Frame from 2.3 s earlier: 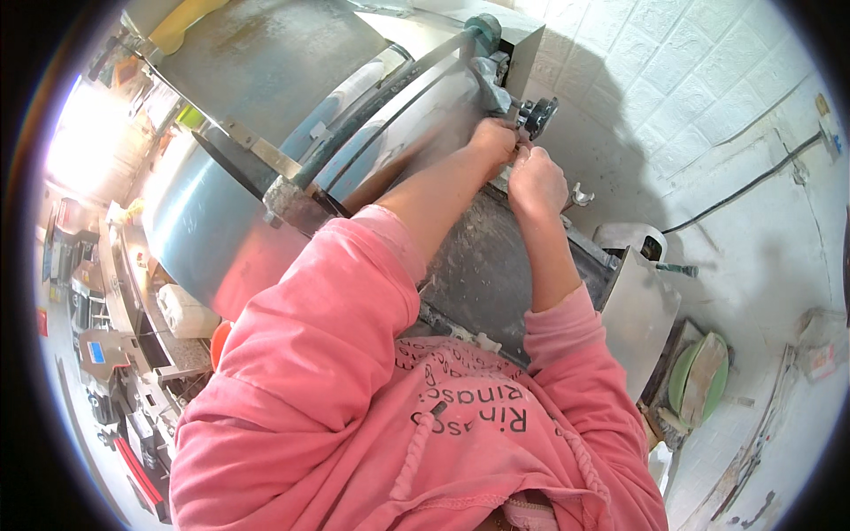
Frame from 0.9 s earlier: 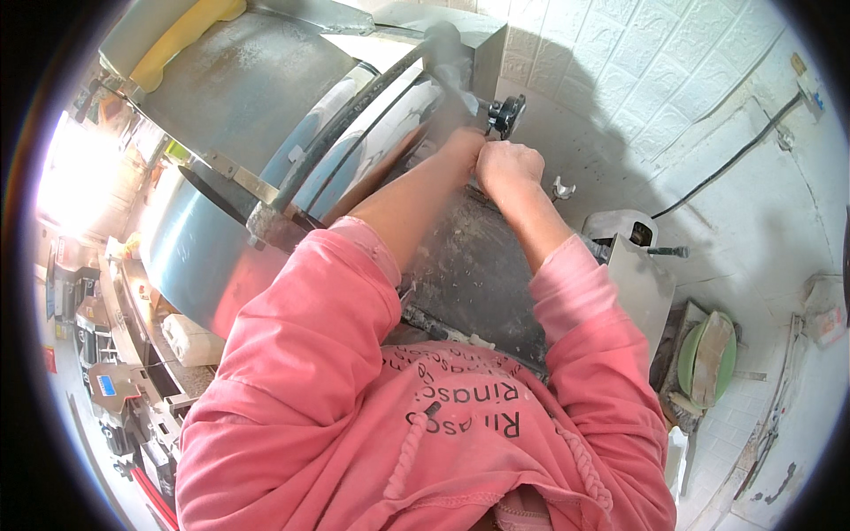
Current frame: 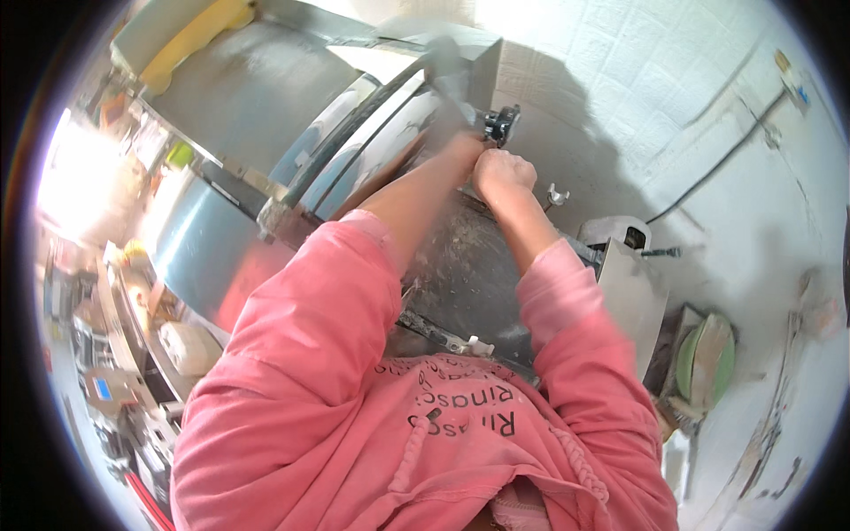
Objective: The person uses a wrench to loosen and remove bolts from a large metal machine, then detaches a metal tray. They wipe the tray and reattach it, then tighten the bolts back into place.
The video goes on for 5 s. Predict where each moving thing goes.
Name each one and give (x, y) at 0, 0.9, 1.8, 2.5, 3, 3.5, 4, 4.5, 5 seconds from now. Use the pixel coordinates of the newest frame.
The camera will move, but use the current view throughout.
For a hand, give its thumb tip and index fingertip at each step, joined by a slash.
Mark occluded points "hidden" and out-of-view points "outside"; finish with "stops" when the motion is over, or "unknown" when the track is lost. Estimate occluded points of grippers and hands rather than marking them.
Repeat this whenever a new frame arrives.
left hand: (496, 146)/(493, 150) (480, 150)/(482, 142) (482, 142)/(487, 149) (337, 123)/(331, 109) (324, 129)/(315, 150) (320, 140)/(320, 136) (321, 132)/(324, 133) (331, 122)/(316, 144) (342, 116)/(325, 137)
right hand: (487, 168)/(487, 167) (487, 165)/(486, 160) (476, 152)/(491, 156) (450, 138)/(463, 152) (439, 141)/(422, 155) (457, 144)/(460, 148) (442, 180)/(446, 187) (420, 202)/(422, 211) (461, 170)/(449, 182)

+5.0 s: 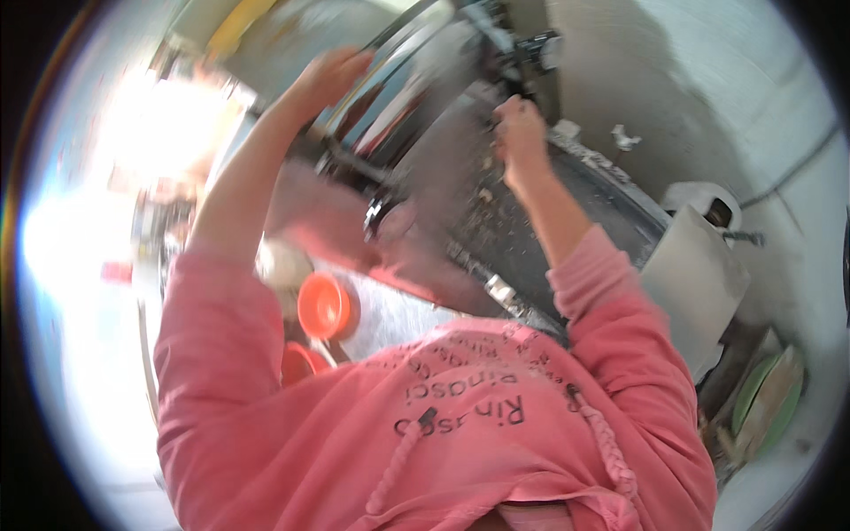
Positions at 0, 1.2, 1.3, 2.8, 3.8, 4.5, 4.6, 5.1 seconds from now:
black adjustment knob with dial: (386, 218) (440, 225) (438, 226) (391, 246) (413, 296) (414, 308) (415, 304) (403, 276)
left hand: (368, 54)/(360, 74) (402, 236)/(415, 217) (398, 234)/(413, 216) (366, 227)/(398, 219) (400, 248)/(411, 245) (426, 276)/(434, 266) (430, 277)/(434, 267) (429, 256)/(431, 244)
right hand: (503, 100)/(494, 113) (432, 179)/(433, 195) (430, 180)/(432, 196) (403, 196)/(404, 215) (415, 194)/(421, 226) (427, 176)/(425, 219) (430, 175)/(427, 213) (416, 182)/(426, 216)

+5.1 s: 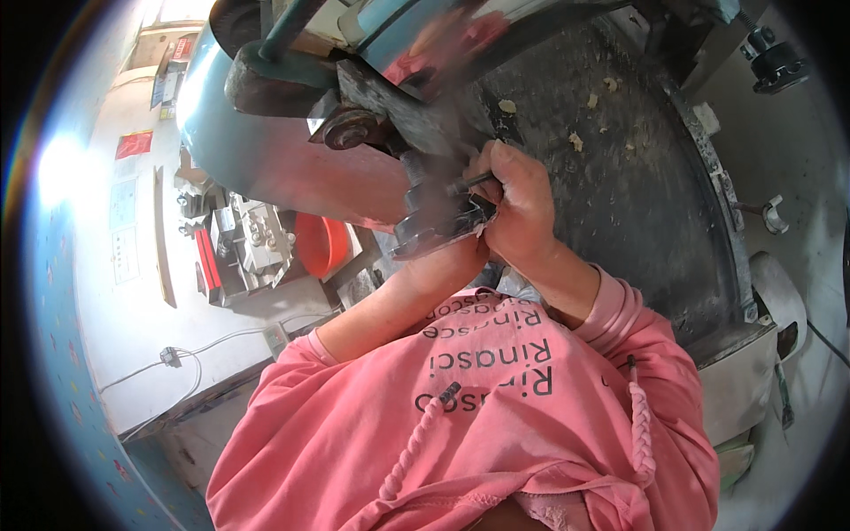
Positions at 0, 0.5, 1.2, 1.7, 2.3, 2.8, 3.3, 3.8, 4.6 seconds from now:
black L-shaped hex wrench: (477, 179) (486, 177) (486, 171) hidden hidden hidden (479, 125) (476, 173) (470, 248)
left hand: (483, 219)/(490, 208) (471, 208)/(475, 200) (458, 222)/(470, 213) (373, 174)/(477, 181) (396, 155)/(475, 136) (401, 161)/(477, 147) (418, 181)/(475, 168) (473, 187)/(502, 169) (445, 271)/(445, 275)
right hand: (496, 143)/(496, 194) (477, 187)/(480, 175) (484, 203)/(486, 184) (467, 189)/(466, 173) (483, 174)/(492, 179) (470, 149)/(478, 131) (492, 161)/(485, 141) (552, 148)/(551, 133) (487, 239)/(481, 233)

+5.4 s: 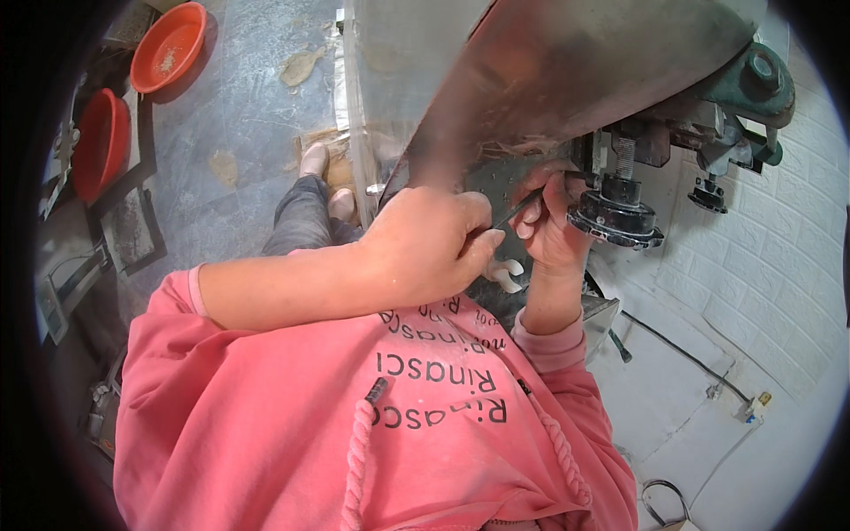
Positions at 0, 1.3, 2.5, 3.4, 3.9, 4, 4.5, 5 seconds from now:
black L-shaped hex wrench: (518, 208) (533, 213) (527, 170) (472, 106) (493, 111) (497, 112) (428, 136) (377, 158)
black adjustment knob with dial: (616, 220) (616, 220) (616, 220) (608, 207) (639, 252) (644, 261) (633, 239) (630, 232)
left hand: (492, 239)/(466, 240) (523, 257)/(484, 269) (505, 148)/(476, 193) (465, 103)/(461, 100) (463, 101)/(472, 102) (469, 103)/(480, 103) (477, 114)/(493, 111) (341, 159)/(353, 152)
right hand: (560, 175)/(538, 182) (568, 187)/(549, 167) (503, 180)/(488, 165) (522, 155)/(542, 130) (548, 183)/(614, 171) (543, 178)/(631, 186) (535, 156)/(621, 169) (542, 146)/(618, 161)

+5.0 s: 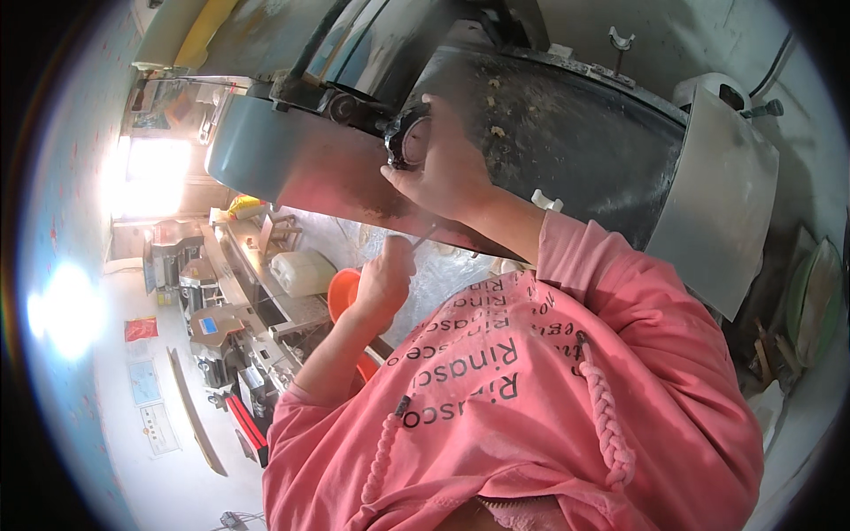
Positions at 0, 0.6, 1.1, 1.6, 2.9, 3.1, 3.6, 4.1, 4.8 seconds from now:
black L-shaped hex wrench: (417, 243) (352, 187) (367, 193) (348, 141) (365, 83) (353, 87) (340, 102) (347, 100) (464, 131)
black adjustment knob with dial: (410, 138) (408, 138) (406, 143) (406, 148) (404, 147) (404, 147) (402, 148) (402, 149) (397, 117)
left hand: (399, 260)/(403, 252) (359, 209)/(365, 204) (372, 216)/(379, 210) (352, 152)/(355, 143) (367, 101)/(370, 103) (361, 113)/(366, 113) (355, 124)/(359, 123) (362, 121)/(366, 118) (463, 173)/(455, 160)
right hand: (394, 171)/(435, 102) (404, 163)/(412, 105) (412, 160)/(402, 103) (412, 168)/(401, 118) (403, 165)/(389, 115) (407, 159)/(383, 122) (408, 152)/(383, 133) (414, 175)/(380, 126) (469, 110)/(444, 122)

